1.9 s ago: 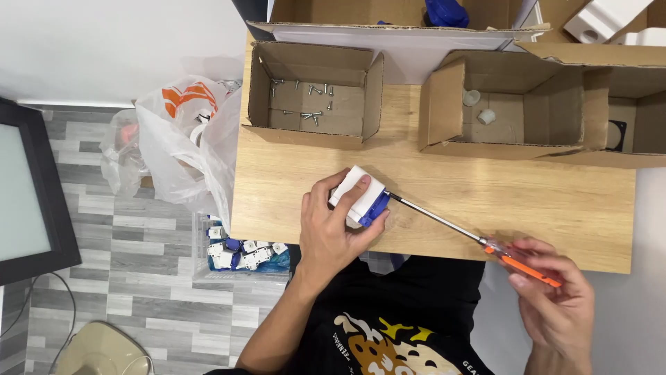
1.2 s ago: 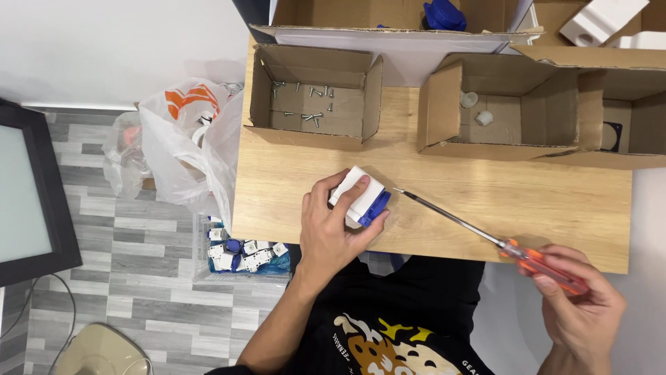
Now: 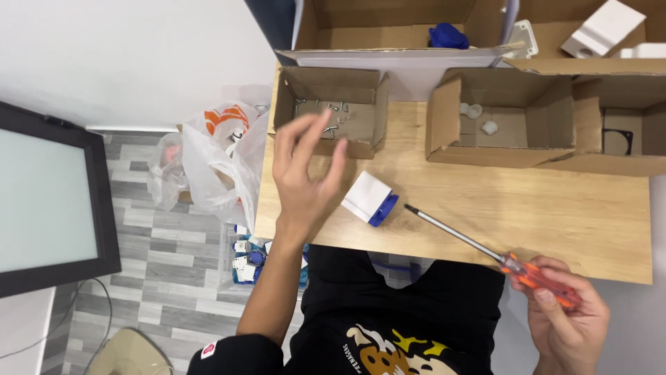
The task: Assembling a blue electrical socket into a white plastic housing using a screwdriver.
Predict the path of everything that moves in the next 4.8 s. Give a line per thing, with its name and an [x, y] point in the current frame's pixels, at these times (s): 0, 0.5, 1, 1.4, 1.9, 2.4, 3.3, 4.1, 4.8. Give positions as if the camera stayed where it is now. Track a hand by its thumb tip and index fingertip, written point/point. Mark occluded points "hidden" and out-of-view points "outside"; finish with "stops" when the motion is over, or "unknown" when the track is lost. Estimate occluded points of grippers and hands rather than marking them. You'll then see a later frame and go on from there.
orange-handled screwdriver: [502, 259] [502, 250] [493, 253] [488, 248] [492, 247] [494, 246] [498, 260] [498, 259] [492, 263]
white plastic housing: [365, 196] [372, 201] [379, 185] [380, 190] [379, 192] [379, 194] [384, 203] stops
blue electrical socket: [384, 210] [388, 209] [399, 195] [397, 197] [396, 202] [395, 205] [401, 213] stops
left hand: [340, 137]/[327, 112] [391, 217]/[377, 179] [399, 211]/[371, 187] [400, 211]/[383, 172] [397, 212]/[386, 173] [397, 216]/[387, 178] [402, 222]/[395, 188] stops
right hand: [539, 293]/[545, 275] [541, 286]/[544, 268] [535, 286]/[535, 269] [533, 281]/[531, 264] [541, 278]/[538, 260] [550, 259]/[530, 258] [539, 281]/[520, 274] [539, 282]/[526, 270] [540, 283]/[519, 277]

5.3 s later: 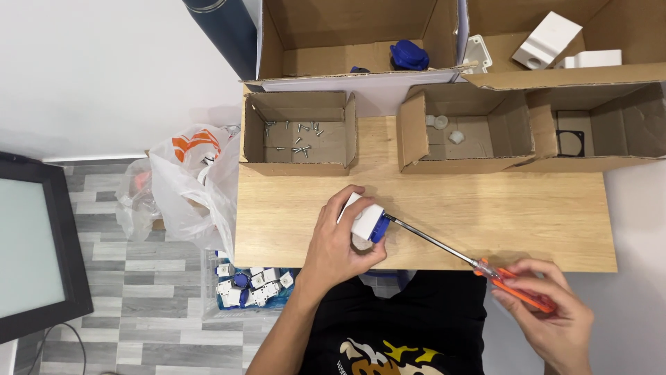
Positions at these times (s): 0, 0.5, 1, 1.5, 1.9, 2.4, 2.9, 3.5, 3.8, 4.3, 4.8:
left hand: [382, 237]/[372, 200] [382, 237]/[373, 201] [383, 238]/[373, 199] [384, 238]/[373, 199] [384, 238]/[373, 199] [383, 237]/[373, 199] [383, 238]/[374, 200] [392, 239]/[372, 200] [389, 232]/[370, 199] [383, 230]/[369, 200] [386, 225]/[367, 198]
right hand: [497, 295]/[506, 282] [512, 285]/[513, 269] [521, 273]/[494, 265] [497, 291]/[513, 292] [517, 274]/[506, 283] [502, 293]/[519, 275] [504, 285]/[521, 270] [512, 284]/[513, 268] [505, 293]/[523, 280] [509, 283]/[513, 268] [520, 273]/[522, 252]

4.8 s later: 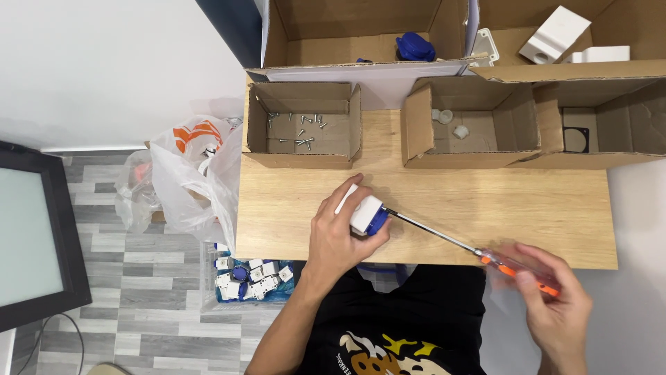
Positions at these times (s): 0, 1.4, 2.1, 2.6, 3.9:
orange-handled screwdriver: [478, 252] [484, 247] [483, 233] [455, 210] [435, 200]
white plastic housing: [361, 209] [357, 211] [351, 211] [366, 210] [368, 227]
left hand: [389, 219]/[370, 192] [377, 229]/[363, 193] [306, 160]/[313, 155] [361, 237]/[392, 207] [394, 228]/[385, 192]
right hand: [521, 270]/[523, 248] [512, 281]/[527, 275] [509, 268]/[525, 264] [480, 235]/[487, 225] [458, 220]/[468, 213]

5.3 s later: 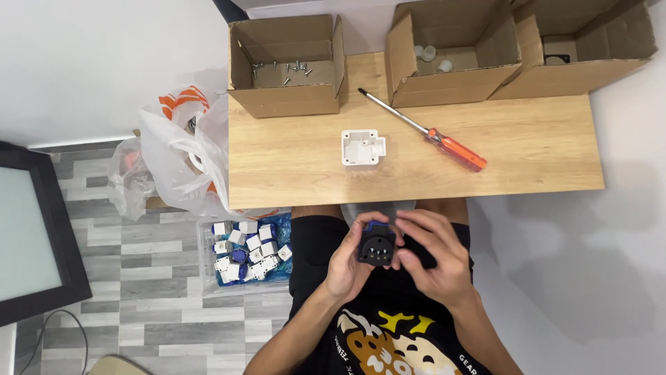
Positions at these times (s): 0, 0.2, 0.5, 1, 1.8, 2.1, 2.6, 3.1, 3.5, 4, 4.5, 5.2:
orange-handled screwdriver: [427, 132] [427, 132] [427, 132] [427, 132] [427, 132] [427, 132] [427, 132] [427, 132] [427, 132] [428, 137] [524, 173] [468, 178]
blue electrical socket: [376, 244] [385, 245] [391, 242] [402, 216] [406, 209] [403, 207] [404, 212] [379, 203] [370, 203] [334, 169] [336, 173] [335, 182]
black square gasket: [377, 241] [385, 242] [391, 238] [403, 214] [409, 206] [408, 208] [412, 213] [561, 144] hidden hidden hidden hidden
left hand: [355, 224]/[386, 217] [363, 223]/[394, 216] [371, 223]/[400, 215] [387, 211]/[411, 192] [394, 209]/[410, 187] [394, 210]/[407, 187] [394, 216]/[410, 197] [365, 208]/[376, 183] [353, 202]/[372, 179] [323, 170]/[337, 148] [320, 167]/[349, 158] [341, 193]/[359, 165]
right hand: [400, 246]/[399, 220] [373, 267]/[387, 214] [379, 260]/[392, 212] [387, 238]/[406, 190] [399, 231]/[414, 188] [402, 235]/[419, 197] [428, 210]/[417, 210] outside/[662, 184] [481, 135]/[490, 121] [447, 155]/[450, 142] [595, 177]/[574, 161] [523, 160]/[539, 133]

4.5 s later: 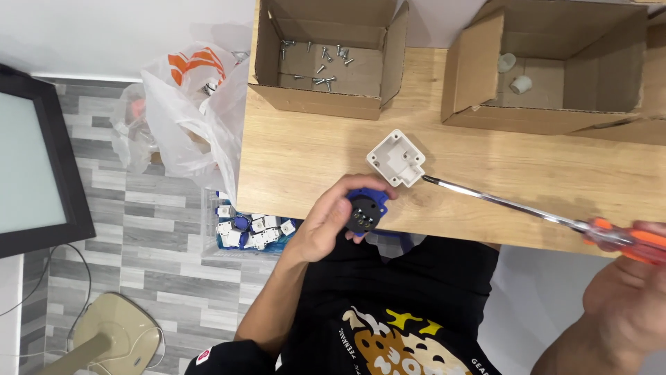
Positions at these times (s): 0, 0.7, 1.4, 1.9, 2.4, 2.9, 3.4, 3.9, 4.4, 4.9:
orange-handled screwdriver: [578, 226] [513, 225] [513, 223] [511, 215] [520, 218] [513, 219] [508, 218] [503, 215] [518, 213] [512, 221]
blue electrical socket: [365, 210] [362, 222] [366, 226] [364, 226] [367, 225] stops
left hand: [348, 203]/[382, 188] [367, 238]/[394, 203] [371, 243]/[399, 220] [373, 243]/[395, 219] [377, 250]/[396, 213] stops
right hand: outside/[646, 228] [594, 229]/[621, 198] [605, 230]/[594, 188] [586, 212]/[601, 194] [607, 218]/[623, 191] [589, 214]/[608, 190] [598, 215]/[589, 195] [561, 213]/[573, 187] [595, 216]/[605, 191] [584, 219]/[593, 196]

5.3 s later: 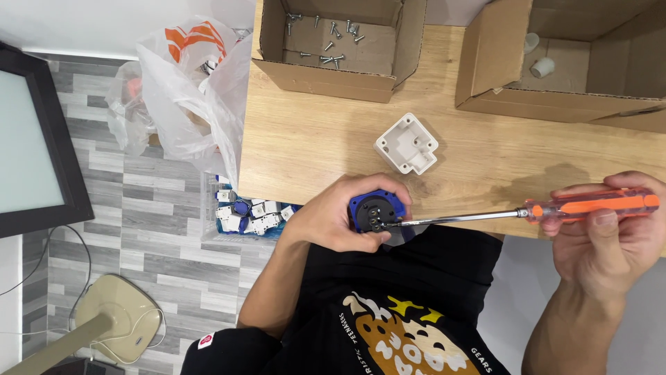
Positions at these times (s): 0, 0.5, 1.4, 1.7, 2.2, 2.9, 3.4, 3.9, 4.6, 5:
orange-handled screwdriver: [527, 213] [523, 211] [525, 220] [520, 214] [524, 217] [528, 217] [539, 215] [581, 166] [524, 140] [484, 145]
blue electrical socket: [377, 211] [376, 212] [374, 214] [375, 215] [374, 215] [377, 219] [379, 220] [386, 216] [398, 233] [441, 193]
left hand: [388, 239]/[409, 207] [386, 239]/[407, 207] [384, 241]/[407, 208] [384, 243]/[407, 210] [385, 243]/[408, 210] [383, 245]/[406, 215] [388, 243]/[409, 213] [400, 250]/[418, 190] [372, 249]/[423, 185] [440, 229]/[469, 148]
right hand: [605, 211]/[614, 189] [599, 205]/[603, 192] [605, 230]/[615, 202] [598, 205]/[608, 186] [593, 224]/[630, 169] [606, 208]/[617, 189] [664, 204]/[632, 193] outside/[665, 165] [593, 148]/[591, 144] [528, 172]/[538, 154]

